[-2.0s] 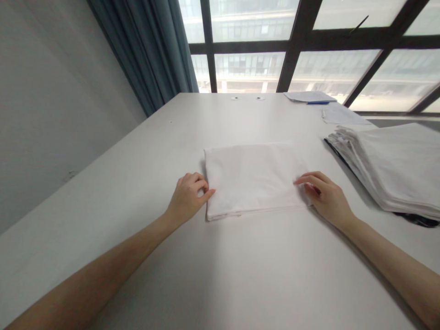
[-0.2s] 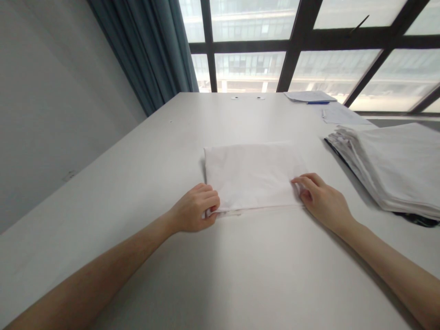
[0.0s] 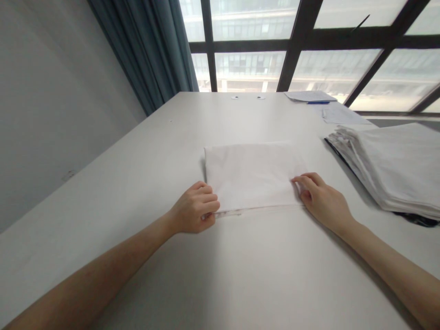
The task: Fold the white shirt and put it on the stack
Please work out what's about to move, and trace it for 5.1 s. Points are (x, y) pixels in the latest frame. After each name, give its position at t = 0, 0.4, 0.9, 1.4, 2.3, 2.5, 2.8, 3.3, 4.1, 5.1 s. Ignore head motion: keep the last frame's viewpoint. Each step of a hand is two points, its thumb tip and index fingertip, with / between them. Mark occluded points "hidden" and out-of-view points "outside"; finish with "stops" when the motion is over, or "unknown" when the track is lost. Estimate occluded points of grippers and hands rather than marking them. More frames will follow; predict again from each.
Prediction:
folded white shirt: (254, 177) (255, 177) (255, 177) (255, 177) (256, 179) (255, 179) (255, 179) (255, 195) (257, 198) (263, 208)
left hand: (211, 210)/(206, 216) (209, 212)/(207, 217) (214, 212)/(211, 215) (216, 208)/(211, 217) (219, 211)/(228, 212) (219, 209)/(229, 213) (217, 209)/(236, 208) (218, 216)/(235, 221) (227, 232)/(242, 211) (206, 181)/(218, 162)
right hand: (305, 190)/(294, 180) (305, 190)/(295, 182) (284, 206)/(278, 204) (287, 204)/(283, 205) (289, 198)/(290, 211) (313, 174)/(306, 193) (313, 179)/(309, 189) (279, 222)/(294, 235) (280, 209)/(276, 184) (271, 200)/(257, 186)

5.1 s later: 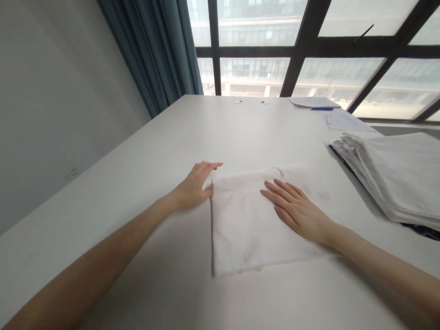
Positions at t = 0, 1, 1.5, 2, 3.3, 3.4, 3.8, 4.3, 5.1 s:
left hand: (210, 186)/(224, 167) (215, 174)/(218, 175) (214, 176)/(218, 175) (227, 173)/(231, 169) (235, 189)/(242, 174) (238, 192)/(243, 175) (240, 194)/(245, 177) (240, 196)/(246, 178) (235, 193)/(241, 177)
right hand: (276, 208)/(262, 193) (240, 227)/(220, 212) (241, 227)/(221, 213) (241, 227)/(222, 212) (266, 186)/(254, 173) (265, 187)/(254, 173) (266, 188)/(252, 175) (266, 188)/(252, 177) (290, 173)/(288, 163)

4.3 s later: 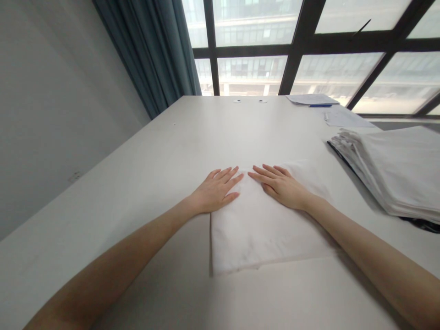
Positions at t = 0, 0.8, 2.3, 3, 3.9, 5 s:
folded white shirt: (272, 216) (273, 215) (272, 225) stops
left hand: (238, 193)/(244, 176) (233, 191)/(239, 175) (225, 170)/(221, 165) (230, 179)/(228, 174) (228, 176)/(231, 175) (226, 172)/(231, 171)
right hand: (264, 185)/(249, 174) (287, 169)/(286, 161) (271, 174)/(278, 179) (268, 178)/(274, 181) (256, 189)/(264, 187) (257, 186)/(262, 186)

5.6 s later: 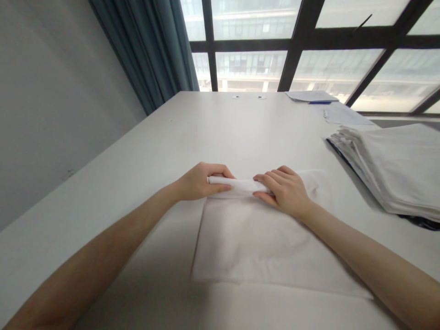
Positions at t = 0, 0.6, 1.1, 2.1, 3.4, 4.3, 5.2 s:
folded white shirt: (271, 230) (269, 237) (268, 239) (265, 237) (258, 231) (260, 239) (260, 240)
left hand: (232, 189)/(232, 184) (237, 190)/(231, 190) (240, 183)/(239, 185) (241, 180)/(235, 183) (230, 174)/(226, 179) (238, 179)/(233, 180) (236, 180)/(233, 181)
right hand: (253, 194)/(257, 182) (253, 192)/(266, 188) (253, 192)/(268, 192) (257, 179)/(269, 185) (281, 170)/(281, 175) (266, 174)/(270, 183) (272, 179)/(291, 185)

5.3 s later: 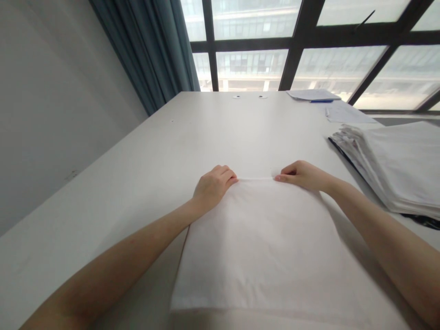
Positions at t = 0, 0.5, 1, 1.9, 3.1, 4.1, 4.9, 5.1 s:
folded white shirt: (261, 239) (261, 239) (262, 239) (274, 229) stops
left hand: (237, 178)/(234, 181) (236, 177)/(233, 181) (239, 179)/(234, 180) (235, 171)/(229, 177) (226, 168)/(227, 174) (232, 174)/(234, 172) (233, 174)/(234, 173) (236, 177)/(234, 174)
right hand: (274, 179)/(291, 185) (280, 174)/(300, 181) (262, 178)/(261, 184) (262, 173)/(259, 175) (265, 173)/(266, 175) (265, 174)/(265, 176) stops

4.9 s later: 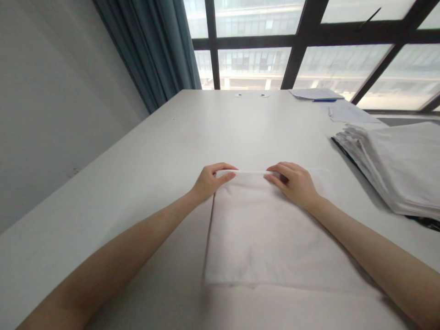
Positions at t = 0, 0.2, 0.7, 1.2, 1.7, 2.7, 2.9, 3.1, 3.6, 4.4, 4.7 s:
folded white shirt: (278, 228) (278, 228) (278, 230) (278, 232) (277, 231) (279, 226) (279, 227) (279, 227) (274, 224) (276, 221) (269, 209)
left hand: (236, 173)/(237, 172) (239, 176)/(237, 173) (236, 174)/(235, 176) (239, 177)/(237, 178) (233, 170)/(233, 175) (227, 166)/(226, 175) (230, 168)/(230, 173) (231, 170)/(231, 173) (224, 166)/(227, 166) (247, 202)/(255, 180) (245, 192)/(251, 172)
right hand: (266, 176)/(267, 176) (266, 177)/(267, 177) (265, 177)/(265, 179) (264, 179)/(265, 180) (263, 175)/(274, 182) (269, 173)/(278, 180) (269, 175)/(278, 180) (268, 175)/(277, 181) (271, 173)/(280, 176) (283, 173)/(271, 165) (272, 182)/(266, 168)

